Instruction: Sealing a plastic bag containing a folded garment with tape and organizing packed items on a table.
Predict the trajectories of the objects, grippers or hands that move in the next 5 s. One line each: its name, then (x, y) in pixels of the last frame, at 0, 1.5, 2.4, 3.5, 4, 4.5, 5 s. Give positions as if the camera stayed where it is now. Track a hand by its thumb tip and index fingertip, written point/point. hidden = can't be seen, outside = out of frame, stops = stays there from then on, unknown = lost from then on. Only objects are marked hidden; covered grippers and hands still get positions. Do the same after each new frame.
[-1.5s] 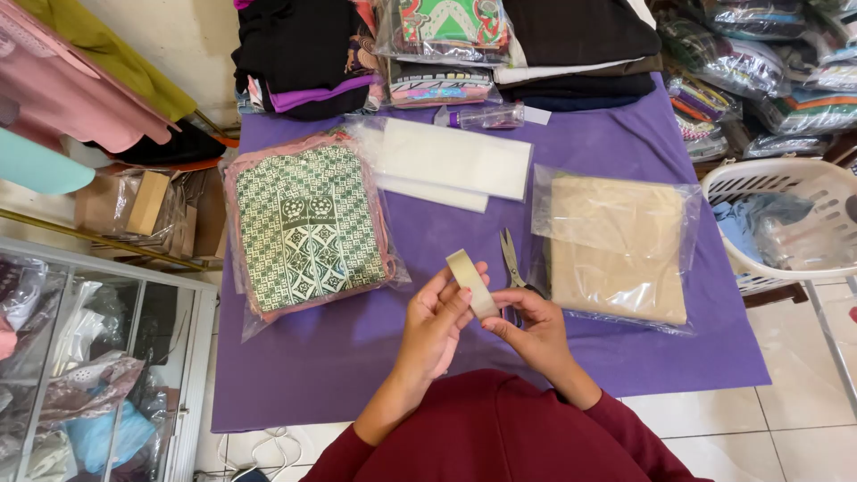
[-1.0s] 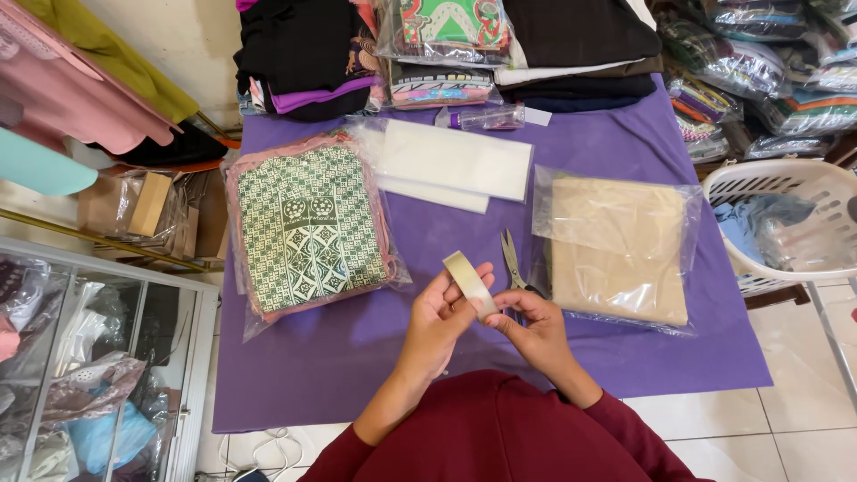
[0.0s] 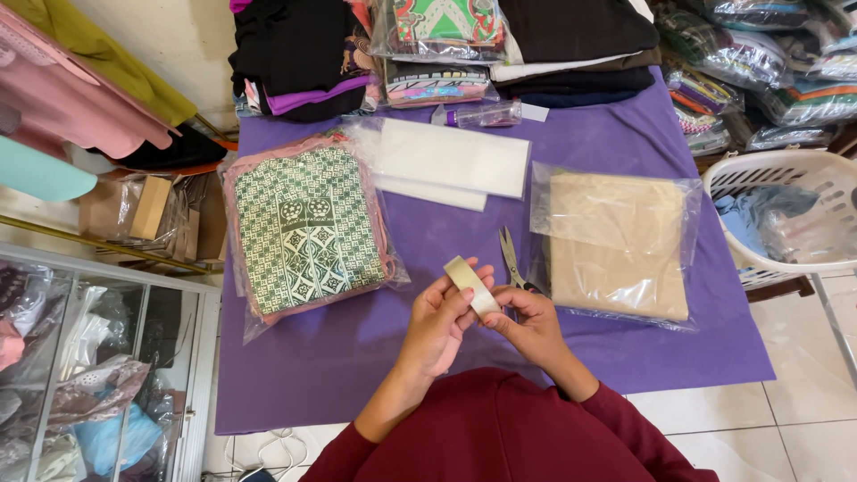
roll of clear tape: (471, 288) (461, 285) (458, 291) (474, 321) (482, 307) (480, 303) (477, 302)
left hand: (468, 291)/(474, 262) (460, 290)/(456, 255) (456, 291)/(456, 260) (454, 361)/(464, 318) (466, 360)/(467, 339) (471, 351)/(465, 338) (470, 346)/(468, 337)
right hand: (487, 321)/(486, 314) (489, 317)/(494, 290) (484, 327)/(482, 315) (511, 321)/(499, 295) (509, 306)/(510, 274) (512, 320)/(502, 278) (476, 346)/(509, 268)

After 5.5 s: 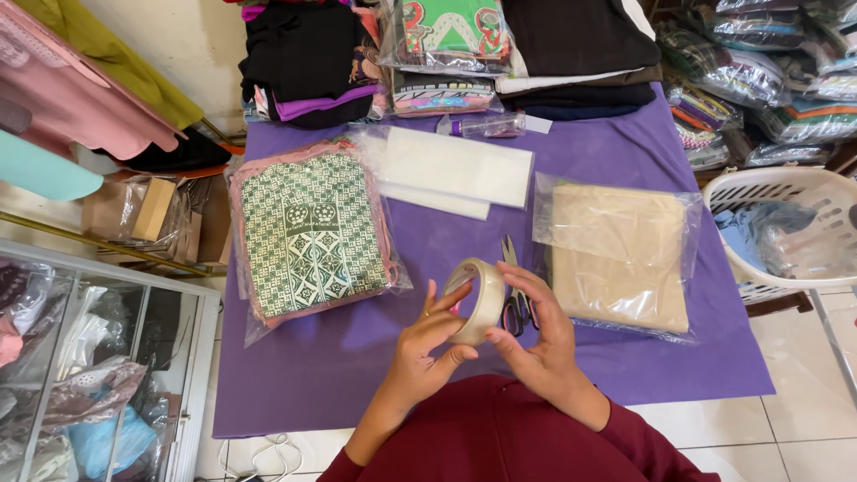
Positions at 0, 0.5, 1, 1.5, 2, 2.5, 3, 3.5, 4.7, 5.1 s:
roll of clear tape: (473, 301) (471, 300) (475, 300) (493, 319) (495, 319) (495, 315) (501, 318) (501, 317) (502, 305) (496, 309)
left hand: (479, 354)/(472, 326) (480, 350)/(475, 321) (476, 348)/(472, 331) (470, 349)/(478, 350) (460, 349)/(474, 351) (477, 354)/(480, 349) (460, 349)/(485, 352) (463, 353)/(484, 350) (474, 347)/(491, 336) (468, 369)/(490, 342)
right hand: (485, 330)/(509, 275) (477, 330)/(509, 286) (495, 327)/(505, 279) (527, 312)/(486, 267) (488, 377)/(502, 269) (481, 372)/(504, 285) (509, 394)/(512, 263) (488, 383)/(516, 272) (489, 366)/(519, 250) (472, 353)/(511, 266)

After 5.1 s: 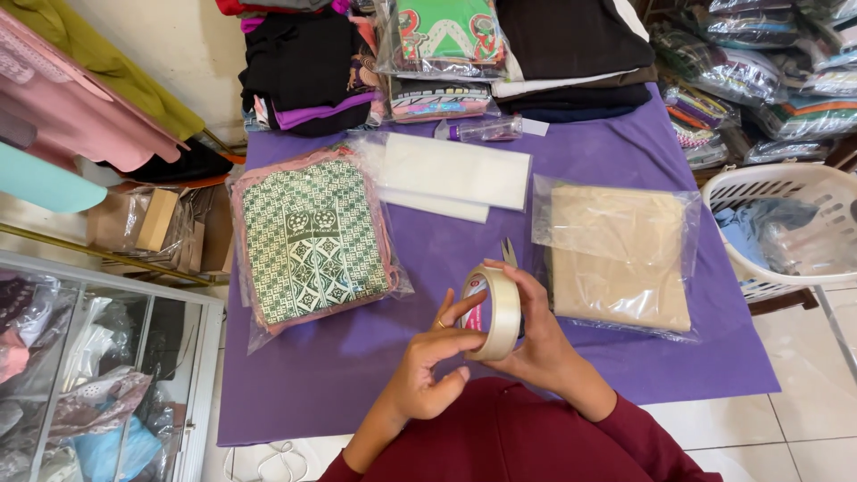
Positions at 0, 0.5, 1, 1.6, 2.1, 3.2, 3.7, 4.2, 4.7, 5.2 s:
roll of clear tape: (491, 312) (487, 307) (479, 301) (475, 299) (484, 299) (487, 304) (485, 302) (501, 313) (508, 318) (497, 332)
left hand: (465, 373)/(486, 344) (499, 351)/(502, 333) (495, 347)/(492, 316) (490, 346)/(485, 316) (484, 345)/(486, 318) (484, 338)/(494, 321) (492, 348)/(494, 335) (496, 366)/(496, 350) (495, 370)/(498, 357) (492, 374)/(510, 337)
right hand: (469, 357)/(505, 269) (472, 338)/(501, 280) (497, 337)/(498, 276) (499, 327)/(499, 283) (498, 335)/(510, 288) (485, 352)/(503, 292) (490, 350)/(504, 312) (510, 372)/(524, 277) (520, 376)/(524, 269) (528, 292)/(492, 314)

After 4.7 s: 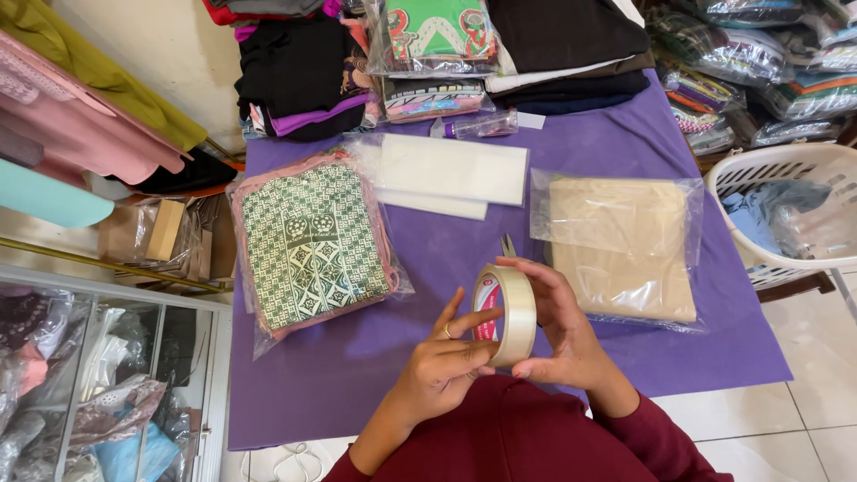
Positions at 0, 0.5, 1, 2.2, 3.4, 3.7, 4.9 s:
roll of clear tape: (505, 315) (496, 329) (487, 329) (521, 317) (503, 342) stops
left hand: (495, 367)/(497, 355) (490, 372)/(507, 334) (482, 345)/(498, 306) (507, 370)/(521, 321) (492, 353)/(486, 307) (472, 343)/(473, 317) (443, 341)/(460, 311)
right hand: (517, 373)/(519, 265) (528, 287)/(493, 310) (515, 312)/(504, 274) (513, 285)/(501, 271) (512, 334)/(512, 323) (546, 345)/(531, 316) (538, 371)/(555, 319)

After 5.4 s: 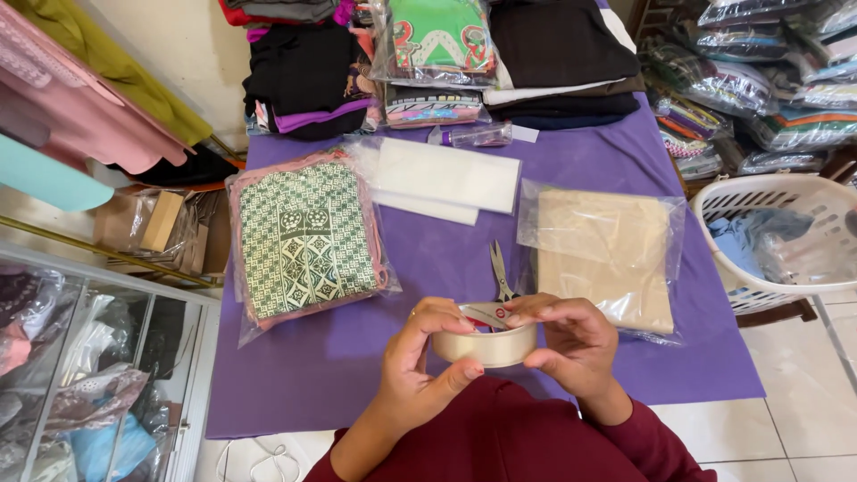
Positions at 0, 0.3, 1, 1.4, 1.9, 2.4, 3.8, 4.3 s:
roll of clear tape: (485, 336) (469, 337) (466, 323) (461, 290) (445, 292) (447, 291) (453, 288) (460, 289)
left hand: (482, 366)/(464, 328) (473, 352)/(457, 315) (473, 347)/(454, 314) (498, 346)/(472, 298) (490, 343)/(458, 301) (486, 350)/(452, 302) (457, 331)/(470, 288) (446, 319)/(475, 303)
right hand: (533, 364)/(541, 316) (508, 365)/(507, 350) (506, 334)/(507, 328) (500, 326)/(510, 303) (498, 316)/(490, 311) (485, 320)/(484, 317) (486, 346)/(507, 308) (484, 337)/(502, 315)

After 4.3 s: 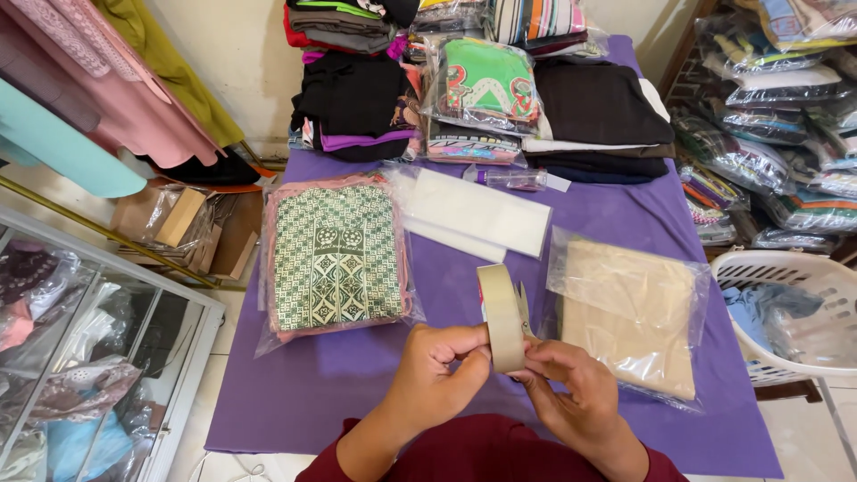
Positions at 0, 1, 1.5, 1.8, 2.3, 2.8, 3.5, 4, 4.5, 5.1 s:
roll of clear tape: (501, 317) (506, 320) (499, 314) (500, 312) (495, 312) (488, 307) (481, 300) (435, 266) (460, 288) (463, 287)
left hand: (491, 345)/(520, 333) (508, 374)/(521, 316) (517, 378)/(518, 313) (518, 369)/(517, 312) (516, 367)/(512, 314) (512, 365)/(504, 308) (509, 351)/(493, 293) (435, 279)/(423, 235) (449, 292)/(453, 253) (468, 310)/(455, 257)
right hand: (516, 369)/(539, 349) (519, 366)/(519, 354) (527, 366)/(535, 346) (528, 359)/(533, 353) (530, 353)/(530, 349) (524, 353)/(523, 347) (522, 331)/(526, 327) (519, 376)/(514, 385) (537, 355)/(534, 342) (487, 345)/(495, 318)

